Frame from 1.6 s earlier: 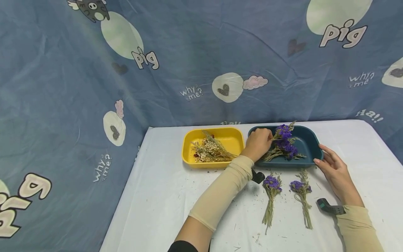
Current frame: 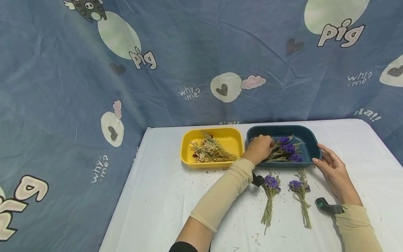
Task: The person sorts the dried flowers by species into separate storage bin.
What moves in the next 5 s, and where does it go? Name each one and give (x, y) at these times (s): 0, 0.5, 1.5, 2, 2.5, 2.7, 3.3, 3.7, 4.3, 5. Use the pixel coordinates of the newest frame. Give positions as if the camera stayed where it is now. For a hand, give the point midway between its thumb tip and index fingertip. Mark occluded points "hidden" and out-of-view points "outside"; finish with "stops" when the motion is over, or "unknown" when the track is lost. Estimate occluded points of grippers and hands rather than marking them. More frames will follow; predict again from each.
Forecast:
left hand: (266, 147) (265, 144) (262, 172) (265, 195) (267, 204) (265, 203) (261, 199) (262, 198) (262, 197) (259, 192)

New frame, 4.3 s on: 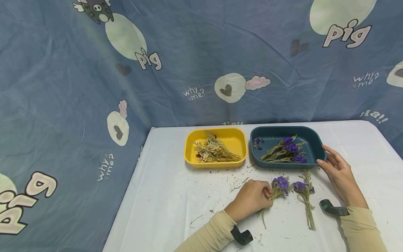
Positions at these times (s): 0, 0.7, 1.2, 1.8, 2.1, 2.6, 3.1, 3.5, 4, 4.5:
purple dried flower bunch: (275, 194) (273, 188) (271, 180) (271, 174) (272, 161) (271, 149) (274, 141) (276, 140) (277, 141) (282, 144)
left hand: (265, 197) (263, 192) (261, 185) (261, 178) (261, 168) (260, 154) (265, 144) (266, 141) (261, 143) (268, 149)

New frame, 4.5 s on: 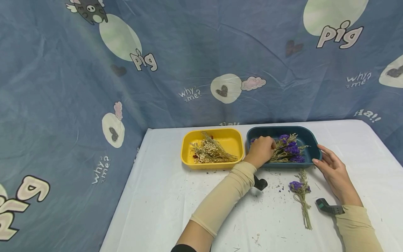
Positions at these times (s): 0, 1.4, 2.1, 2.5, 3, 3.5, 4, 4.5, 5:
purple dried flower bunch: (278, 144) (270, 141) stops
purple dried flower bunch: (302, 197) (302, 197) (302, 197) (305, 197) (301, 197) (296, 194) (297, 194) (295, 192) (294, 180)
left hand: (264, 149) (282, 160) (301, 199) (301, 207) (291, 203) (288, 197) (288, 197) (287, 195) (285, 186)

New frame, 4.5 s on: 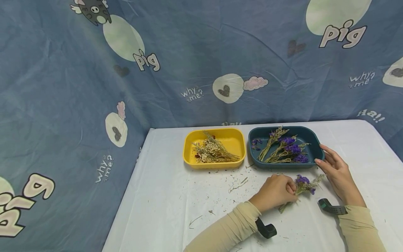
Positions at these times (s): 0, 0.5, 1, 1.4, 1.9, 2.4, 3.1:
purple dried flower bunch: (297, 192) (296, 180) (287, 165) (280, 154) (279, 144) (280, 145) (280, 148)
left hand: (289, 195) (287, 186) (278, 172) (270, 160) (269, 149) (266, 146) (266, 149)

